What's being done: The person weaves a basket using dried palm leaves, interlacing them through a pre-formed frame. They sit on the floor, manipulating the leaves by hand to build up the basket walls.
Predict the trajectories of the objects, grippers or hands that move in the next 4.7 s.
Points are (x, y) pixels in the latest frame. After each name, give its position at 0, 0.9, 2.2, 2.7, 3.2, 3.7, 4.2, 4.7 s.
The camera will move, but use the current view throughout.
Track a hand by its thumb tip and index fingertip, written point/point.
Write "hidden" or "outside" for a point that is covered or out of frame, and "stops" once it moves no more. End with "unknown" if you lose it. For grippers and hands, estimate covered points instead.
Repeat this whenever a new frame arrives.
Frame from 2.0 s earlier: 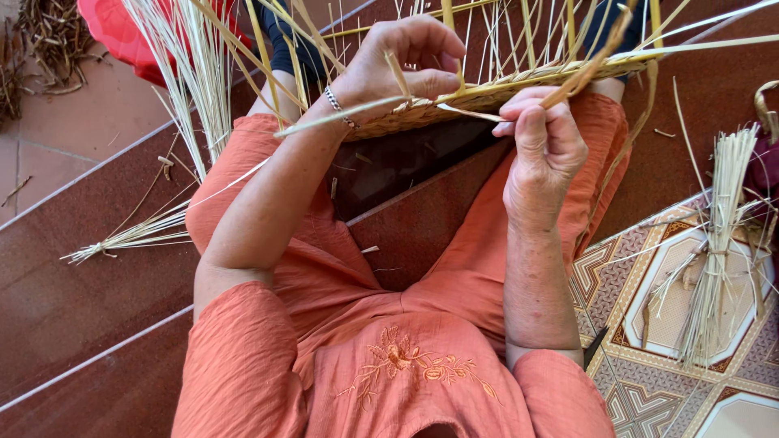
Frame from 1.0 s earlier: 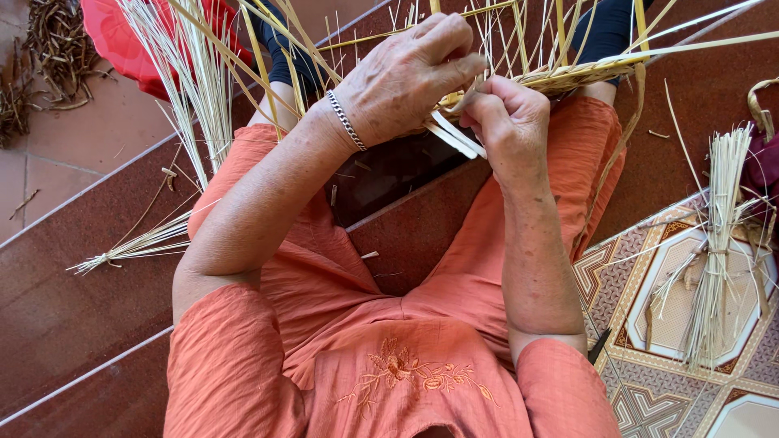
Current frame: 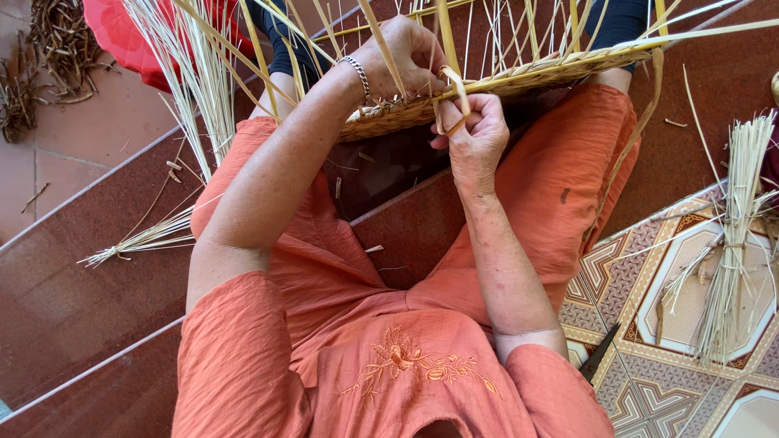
dried palm leaf strip: (458, 92) (438, 95) (446, 102) (443, 110) (458, 124) (507, 131) (477, 136) (430, 101)
left hand: (441, 86)/(440, 74) (446, 88)/(448, 82) (442, 108)/(444, 85) (437, 104)/(433, 89) (435, 93)/(429, 91) (433, 40)/(444, 27) (461, 82)/(476, 61) (443, 80)/(451, 70)
right hand: (445, 100)/(458, 105) (442, 103)/(446, 103) (451, 106)/(448, 109) (445, 120)/(450, 126) (475, 149)/(478, 135) (554, 117)/(528, 135) (483, 87)/(473, 106) (428, 136)/(428, 114)

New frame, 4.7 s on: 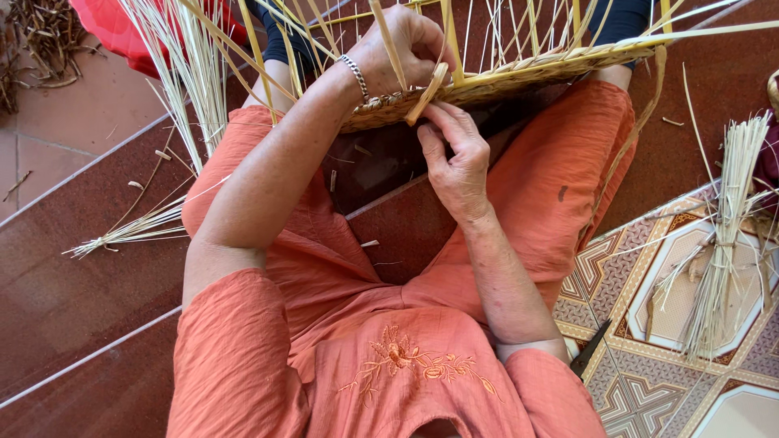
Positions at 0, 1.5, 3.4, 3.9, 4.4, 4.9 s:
dried palm leaf strip: (428, 94) (456, 83) hidden (466, 73) (453, 74) (468, 77)
right hand: (426, 129)/(427, 107) (471, 100)/(474, 110) (471, 80)/(474, 85) (464, 77)/(472, 92) (464, 81)/(469, 92) (460, 87)/(474, 80)

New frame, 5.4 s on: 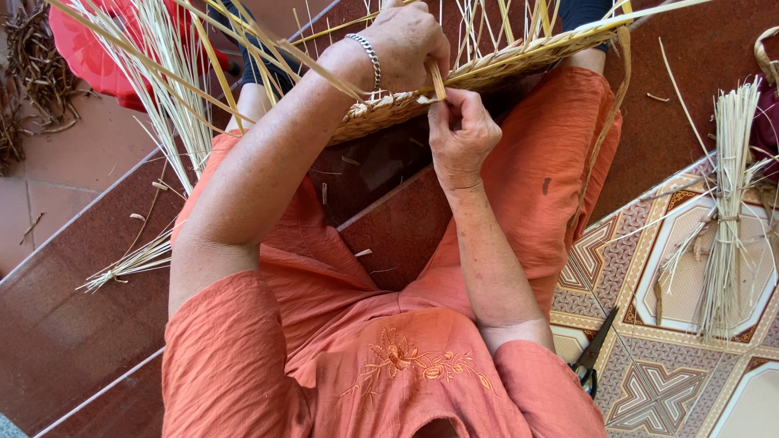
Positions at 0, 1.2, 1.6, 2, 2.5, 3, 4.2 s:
dried palm leaf strip: (437, 80) (472, 44) (463, 51) (451, 60) (439, 68) (441, 76) (441, 82)
left hand: (432, 80)/(441, 78) (456, 75)/(449, 72) unknown
right hand: (434, 95)/(444, 95) (543, 59)/(535, 58) (457, 88)/(461, 87) (444, 79)/(455, 90) (438, 86)/(451, 96) (435, 88)/(449, 95) (448, 102)/(456, 104)

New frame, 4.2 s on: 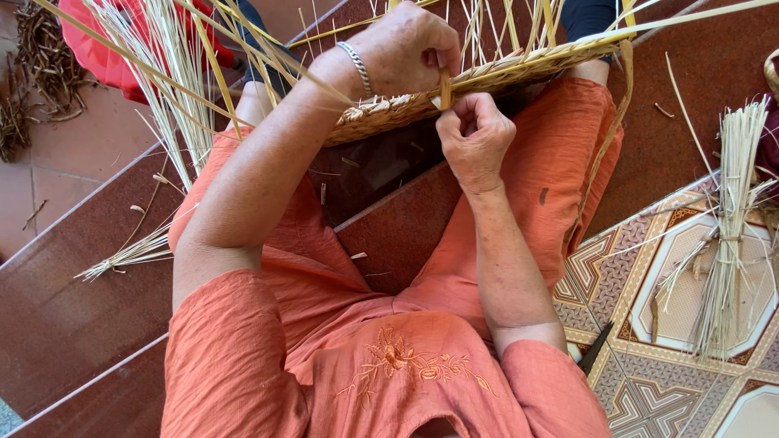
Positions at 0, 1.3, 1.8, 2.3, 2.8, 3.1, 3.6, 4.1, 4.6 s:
dried palm leaf strip: (444, 88) (451, 31) (442, 42) (441, 45) (443, 49) (447, 52) (454, 65) (464, 69) (456, 74)
left hand: (441, 74)/(450, 74) (458, 79)/(463, 55) outside (453, 4)/outside (457, 33)/(461, 12) (455, 37)/(463, 31) (458, 65)/(470, 59) (466, 69)/(467, 59) (457, 68)/(469, 52)
right hand: (451, 108)/(458, 111) (472, 79)/(475, 59) (458, 73)/(467, 59) (448, 81)/(449, 75) (447, 92)/(451, 65) (454, 94)/(458, 69) (467, 90)/(478, 92) (465, 79)/(478, 82) (464, 90)/(469, 91)

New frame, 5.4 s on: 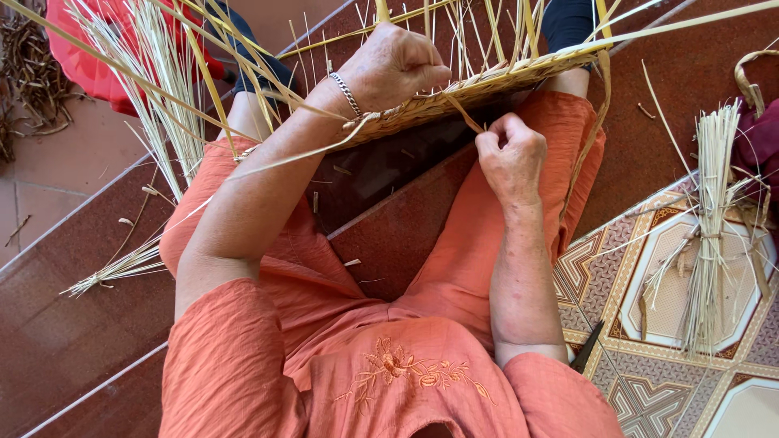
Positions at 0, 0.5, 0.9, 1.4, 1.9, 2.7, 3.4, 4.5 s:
dried palm leaf strip: (466, 117) (466, 77) (461, 48) (438, 70) (439, 69) (453, 71) (450, 85) (452, 114)
left hand: (449, 77)/(433, 79) (434, 60)/(453, 54) (456, 44)/(456, 46) (433, 37)/(445, 50) (432, 27)/(434, 9) (446, 79)/(459, 62) (440, 80)/(461, 68) (439, 73)/(449, 81)
right hand: (491, 131)/(491, 135) (489, 82)/(483, 80) (501, 64)/(492, 72) (457, 101)/(460, 102) (455, 91)/(460, 97) (452, 94)/(459, 104) (444, 104)/(460, 99) (456, 136)/(458, 135)

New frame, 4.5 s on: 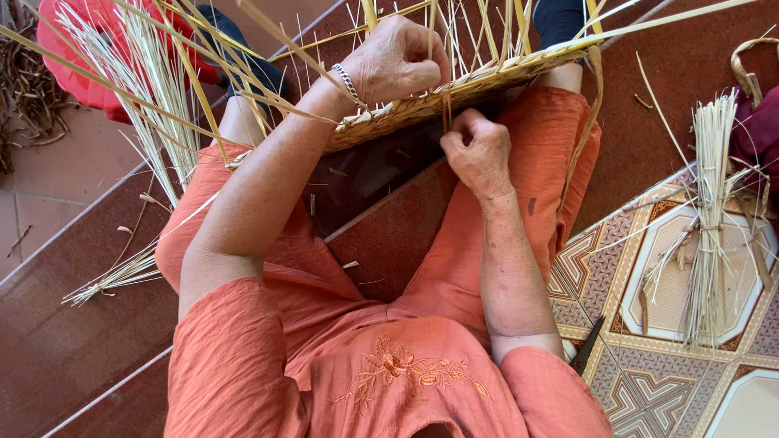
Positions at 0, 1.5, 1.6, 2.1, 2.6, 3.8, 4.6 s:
dried palm leaf strip: (447, 112) (444, 57) (443, 57) (442, 64) (442, 67) (452, 60) (445, 60)
left hand: (431, 71)/(442, 79) (462, 44)/(455, 33) (464, 52)/(459, 50) (453, 79)/(451, 69) (461, 78)/(458, 77) (464, 76)/(465, 64) (461, 68)/(459, 62)
right hand: (451, 134)/(453, 133) (463, 88)/(473, 91) (462, 87)/(473, 91) (463, 82)/(476, 87) (453, 91)/(460, 95) (475, 55)/(473, 69) (462, 83)/(474, 89)

